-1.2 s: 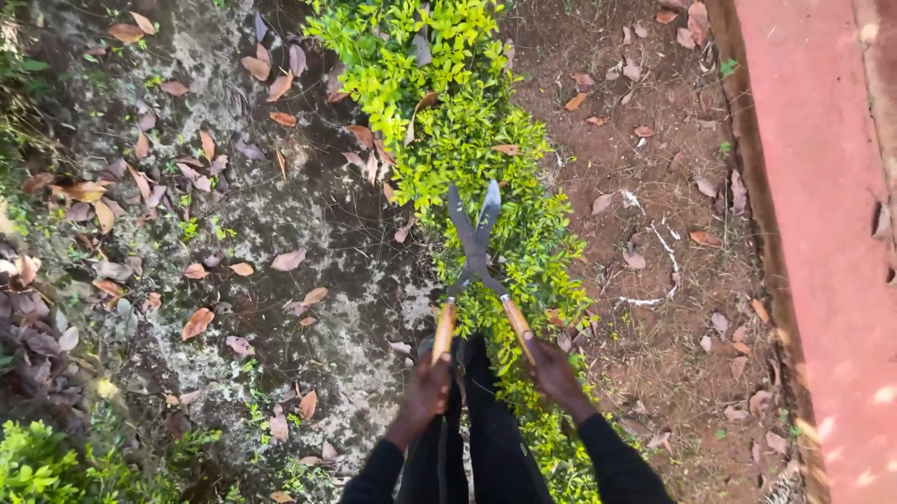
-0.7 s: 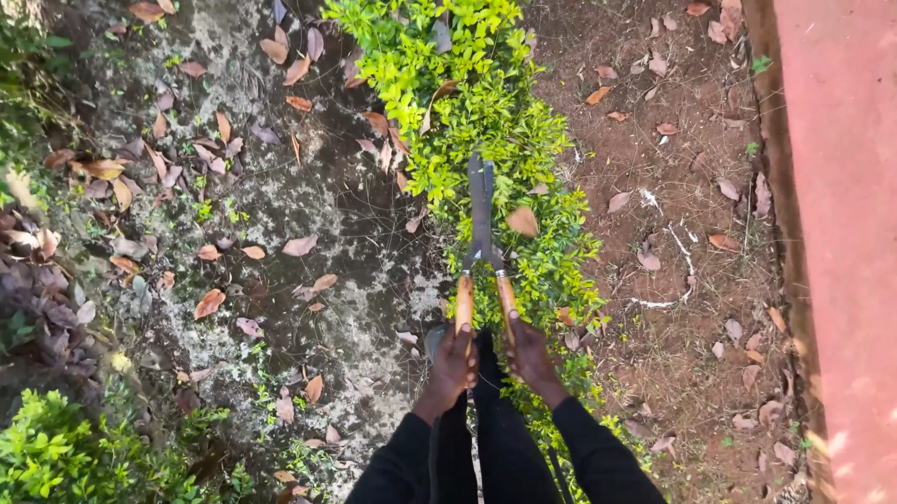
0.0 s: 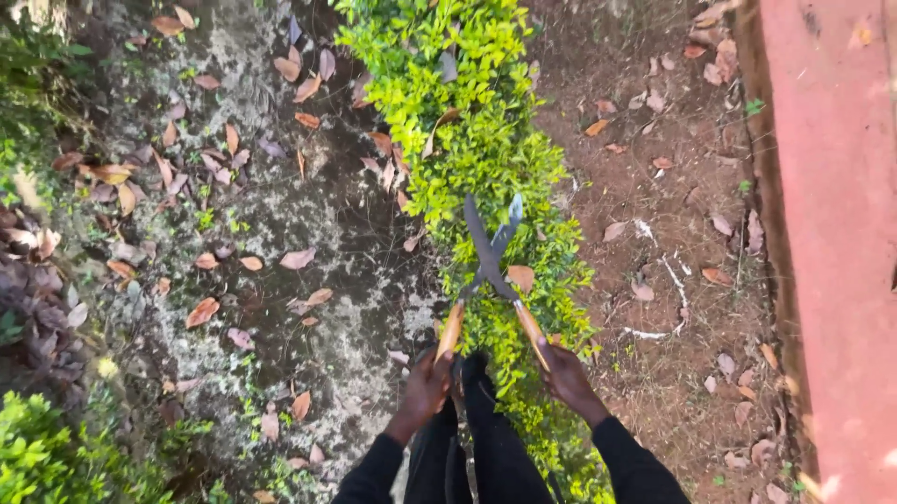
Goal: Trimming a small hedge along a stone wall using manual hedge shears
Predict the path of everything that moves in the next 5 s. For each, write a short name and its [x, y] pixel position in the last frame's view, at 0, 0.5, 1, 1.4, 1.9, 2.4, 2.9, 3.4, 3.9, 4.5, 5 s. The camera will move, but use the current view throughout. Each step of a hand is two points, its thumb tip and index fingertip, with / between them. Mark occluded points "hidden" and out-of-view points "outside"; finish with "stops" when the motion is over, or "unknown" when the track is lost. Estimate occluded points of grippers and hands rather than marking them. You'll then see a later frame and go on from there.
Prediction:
hedge shears with wooden handles: [489, 267] [496, 266] [515, 257] [528, 263] [514, 252] [518, 248] [490, 247] [487, 256] [458, 278] stops
left hand: [450, 350]/[453, 359] [471, 329]/[480, 358] [503, 322]/[508, 333] [502, 329]/[508, 340] [496, 314]/[495, 317] [503, 315]/[501, 324] [497, 306]/[502, 319] [448, 339]/[453, 339] [469, 346]/[479, 365] [415, 353]/[417, 358] [411, 350]/[415, 358]
right hand: [539, 333]/[537, 365] [530, 323]/[523, 350] [529, 308]/[521, 336] [549, 321]/[532, 347] [544, 311]/[525, 339] [549, 305]/[533, 335] [530, 293]/[518, 311] [553, 312]/[559, 339] [497, 328]/[499, 360] [512, 324]/[517, 346] [519, 325]/[520, 344]

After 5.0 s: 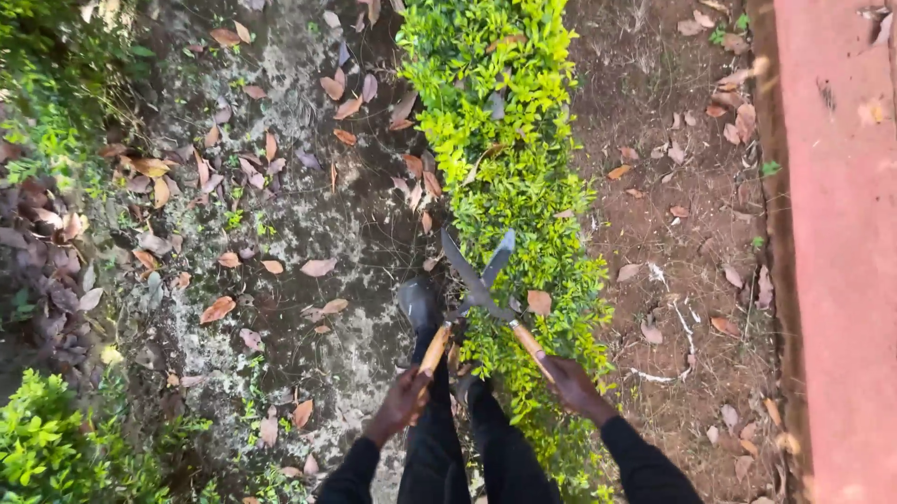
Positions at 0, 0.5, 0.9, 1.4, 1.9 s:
hedge shears with wooden handles: [479, 295] [475, 251] [492, 238] [497, 249] [498, 235]
left hand: [428, 368]/[431, 377] [453, 323]/[455, 330] [437, 308]/[442, 311] [426, 305]/[433, 313] [437, 294]/[432, 296]
right hand: [538, 354]/[537, 373] [504, 311]/[498, 340] [527, 308]/[519, 332] [545, 319]/[536, 336] [535, 302]/[529, 333]

